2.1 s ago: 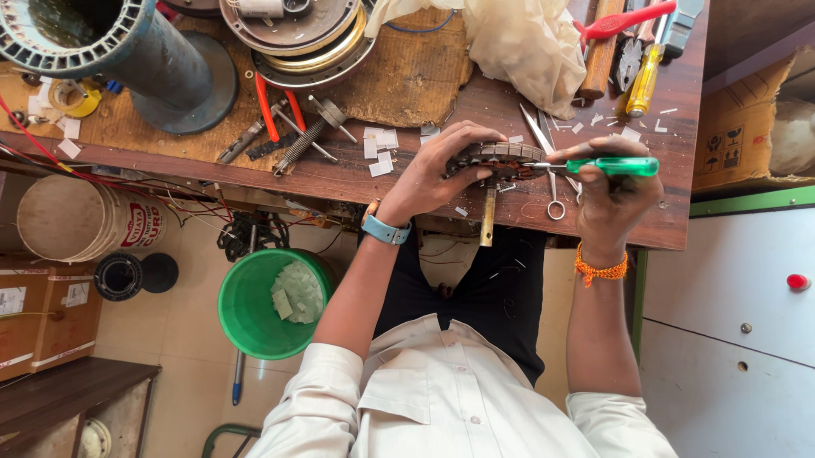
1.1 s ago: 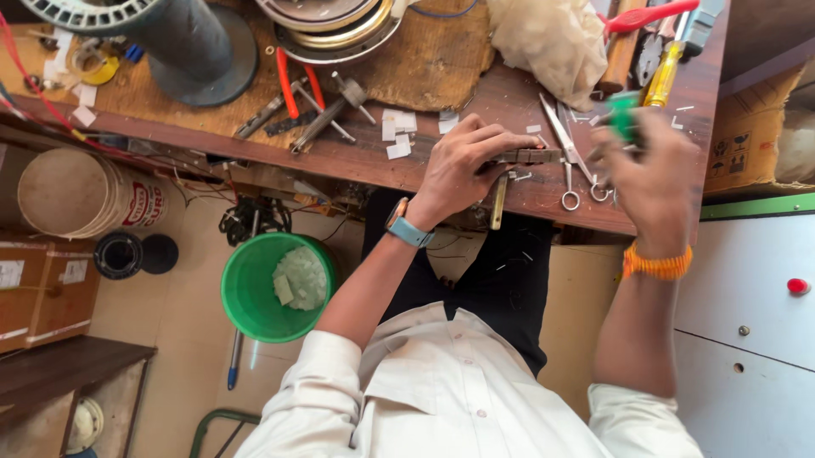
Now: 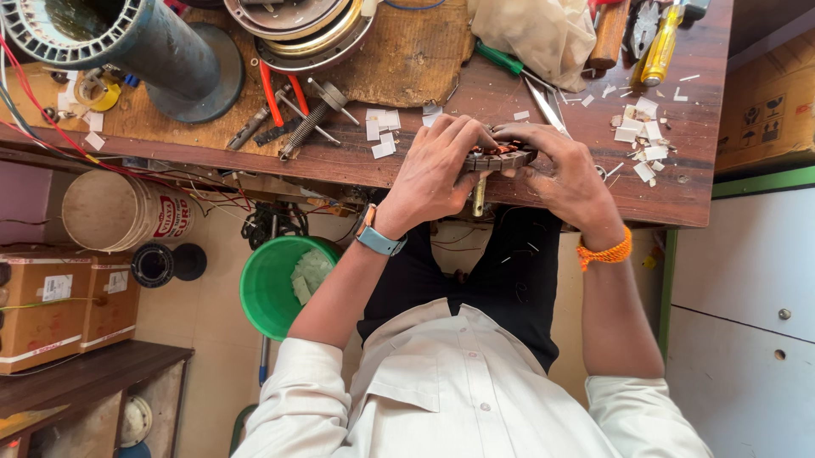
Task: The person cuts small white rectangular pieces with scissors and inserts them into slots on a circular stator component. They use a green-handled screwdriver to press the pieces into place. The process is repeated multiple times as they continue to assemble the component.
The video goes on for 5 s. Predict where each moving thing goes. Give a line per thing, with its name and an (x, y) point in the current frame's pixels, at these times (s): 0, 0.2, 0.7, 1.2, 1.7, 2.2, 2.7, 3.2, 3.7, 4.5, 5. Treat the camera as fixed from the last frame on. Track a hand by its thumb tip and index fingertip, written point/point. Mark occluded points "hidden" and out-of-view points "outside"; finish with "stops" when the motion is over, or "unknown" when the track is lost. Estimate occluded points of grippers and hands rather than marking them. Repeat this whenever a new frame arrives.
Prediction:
circular stator with shaft: (492, 159) (499, 161) (483, 147) (481, 91) (495, 88) (487, 90) stops
metal scissors: (553, 120) (553, 120) (553, 120) (553, 120) (553, 120) (553, 120) (556, 141) (556, 204) (508, 268) (525, 259) (546, 236)
small white rectangular piece: hidden hidden hidden (618, 155) (606, 216) (513, 257) (497, 259) (487, 227) (498, 228) (487, 216) (481, 261)
left hand: (478, 176)/(490, 143) (473, 175)/(489, 141) (470, 170)/(486, 146) (476, 110)/(484, 80) (480, 123)/(475, 88) (513, 270)/(518, 251) (496, 261)/(490, 254) (476, 224)/(486, 216) (495, 221)/(497, 220) (481, 211)/(487, 210) (482, 264)/(482, 249)
right hand: (521, 175)/(504, 130) (522, 170)/(508, 137) (583, 161)/(602, 131) (615, 174)/(615, 158) (609, 220)/(616, 218) (520, 261)/(527, 258) (572, 188)/(590, 171) (565, 253)/(581, 208) (496, 335)/(485, 288) (510, 304)/(505, 290) (493, 265)/(498, 244)

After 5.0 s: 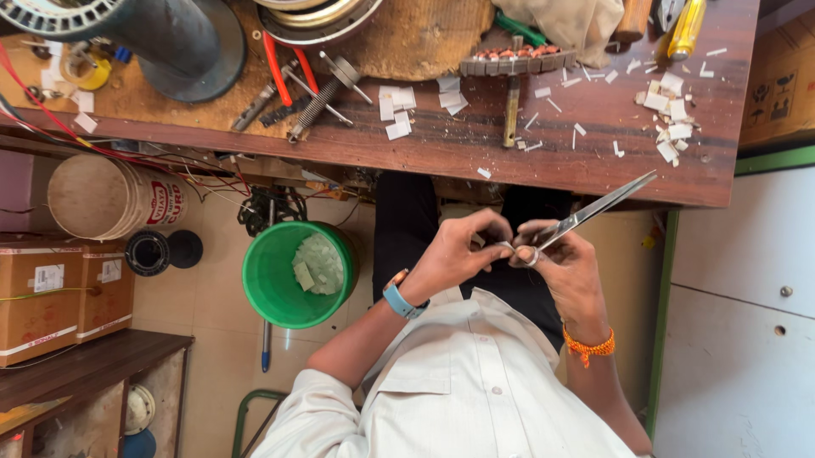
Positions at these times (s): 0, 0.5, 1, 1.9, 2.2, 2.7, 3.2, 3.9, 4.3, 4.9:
metal scissors: (576, 220) (588, 226) (595, 211) (509, 242) (512, 242) (513, 238) (626, 217) (518, 241) (540, 238) (611, 129)
small white rectangular piece: (507, 246) (516, 242) (514, 220) (498, 203) (499, 202) (496, 198) (491, 174) (508, 194) (494, 187) (479, 196)
left hand: (509, 250)/(508, 233) (518, 246)/(520, 239) (510, 226)/(516, 211) (495, 196)/(497, 190) (496, 194)/(499, 190) (495, 189)/(496, 189) (483, 182)/(486, 180) (499, 194)/(504, 184) (485, 183)/(491, 177) (472, 201)/(474, 186)
right hand: (519, 250)/(523, 228) (522, 249)/(530, 239) (520, 230)/(532, 216) (502, 313)/(488, 268) (502, 308)/(491, 265) (507, 304)/(498, 272) (558, 258)/(549, 224) (505, 304)/(503, 276) (538, 294)/(529, 275) (617, 175)/(641, 155)

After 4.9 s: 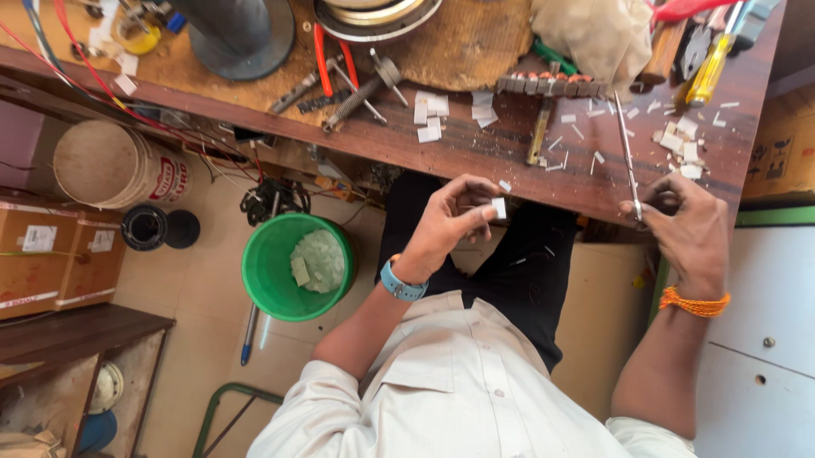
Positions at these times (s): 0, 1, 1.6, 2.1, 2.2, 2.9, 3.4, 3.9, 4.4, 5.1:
metal scissors: (629, 163) (588, 218) (543, 245) (546, 243) (545, 244) (614, 162) (604, 162) stops
small white rectangular piece: (499, 207) (529, 191) (541, 200) (539, 204) (541, 205) (504, 213) (535, 233) (536, 243) (534, 233) (539, 221)
left hand: (491, 211)/(494, 198) (521, 188)/(528, 179) (533, 198)/(538, 196) (535, 201)/(539, 202) (534, 198)/(538, 199) (497, 216)/(498, 209) (523, 234)/(524, 230) (525, 247)/(527, 247) (529, 238)/(527, 227) (530, 236)/(528, 221)
right hand: (629, 207)/(654, 191) (545, 263)/(549, 229) (523, 307)/(515, 257) (529, 306)/(523, 267) (530, 304)/(526, 269) (629, 202)/(630, 185) (528, 232)/(536, 223) (534, 246)/(540, 243) (539, 229)/(539, 229) (544, 218)/(543, 218)

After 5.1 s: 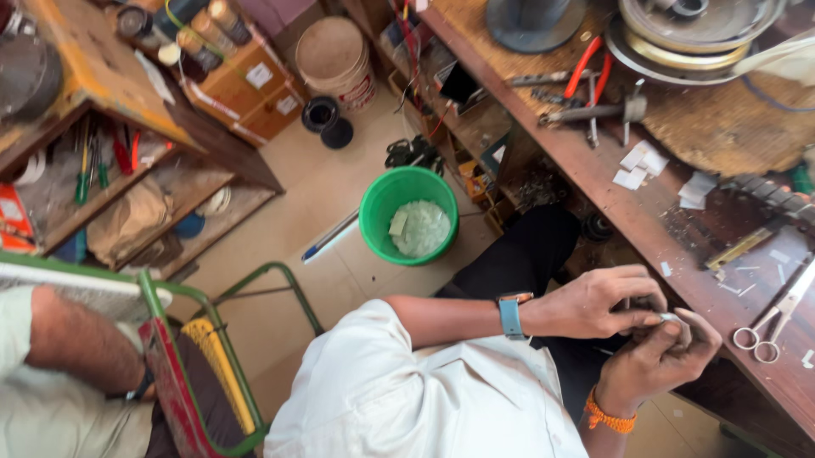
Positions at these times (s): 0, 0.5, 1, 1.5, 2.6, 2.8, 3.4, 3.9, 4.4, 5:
circular stator with shaft: (777, 206) (777, 206) (777, 206) (777, 206) (777, 206) (777, 206) (777, 206) (777, 206) (784, 230) (793, 260)
small white rectangular piece: (666, 318) (656, 323) (657, 337) (655, 328) (643, 336) (627, 327) (639, 353) (638, 358) (707, 397) (767, 291)
left hand: (649, 323)/(657, 309) (641, 327)/(647, 315) (653, 334)/(651, 334) (645, 331)/(643, 324) (623, 343)/(642, 331) (612, 332)/(628, 318) (628, 352)/(634, 337) (632, 356)/(656, 344) unknown
right hand: (673, 319)/(668, 320) (652, 322)/(664, 322) (652, 329)/(658, 347) (651, 326)/(654, 326) (646, 342)/(644, 350) (633, 332)/(634, 340) (638, 358)/(643, 359) (644, 366)/(646, 367) (719, 406)/(725, 406) (774, 288)/(786, 297)

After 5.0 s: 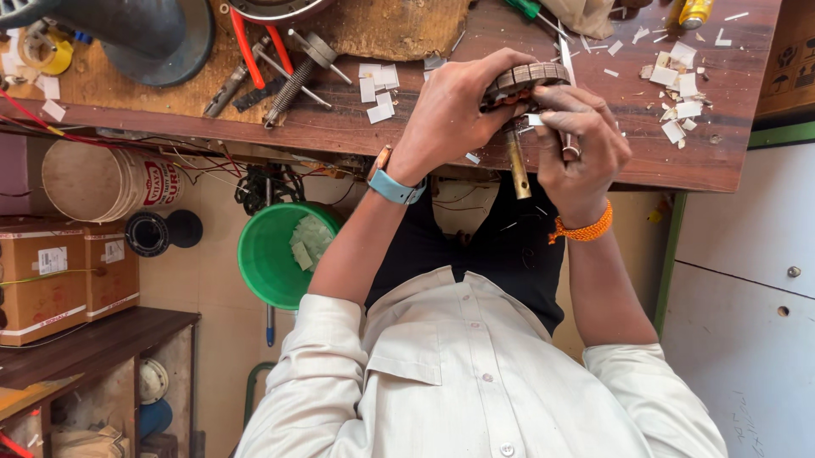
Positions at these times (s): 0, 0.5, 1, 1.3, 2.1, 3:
circular stator with shaft: (523, 87) (511, 55) (521, 76) (514, 94) (500, 94) (523, 91)
small white rectangular piece: (535, 120) (525, 115) (553, 105) (542, 107) (520, 115) (539, 109)
left hand: (522, 106)/(532, 62) (517, 99)/(534, 51) (534, 104)/(549, 65) (526, 119)/(537, 71) (502, 127)/(530, 74) (523, 121)/(536, 81)
right hand: (537, 111)/(549, 113) (528, 106)/(549, 108) (555, 103)/(572, 105) (550, 108)/(554, 102) (525, 120)/(535, 110) (552, 129)/(549, 107)

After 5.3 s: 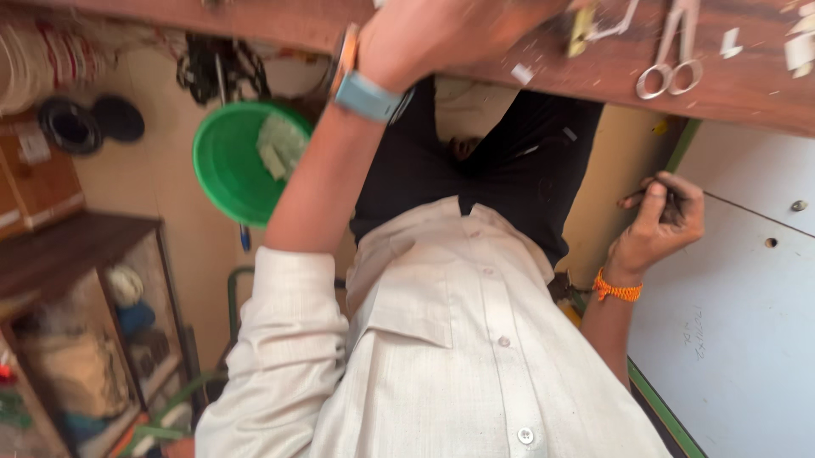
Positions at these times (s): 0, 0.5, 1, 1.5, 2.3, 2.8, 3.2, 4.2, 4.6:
metal scissors: (678, 38) (678, 38) (678, 38) (678, 38) (678, 38) (678, 38) outside (628, 159) (594, 186)
small white rectangular piece: hidden hidden (719, 111) (564, 164) (536, 165) (515, 165) (497, 159) (619, 137) (608, 122)
right hand: (658, 183)/(657, 178) (801, 141)/(795, 137) (704, 129)/(736, 114) (562, 160)/(569, 149) (527, 161)/(542, 161) (657, 73)/(663, 71) (634, 35)/(670, 13) (561, 208)/(566, 143) (546, 251)/(533, 186)

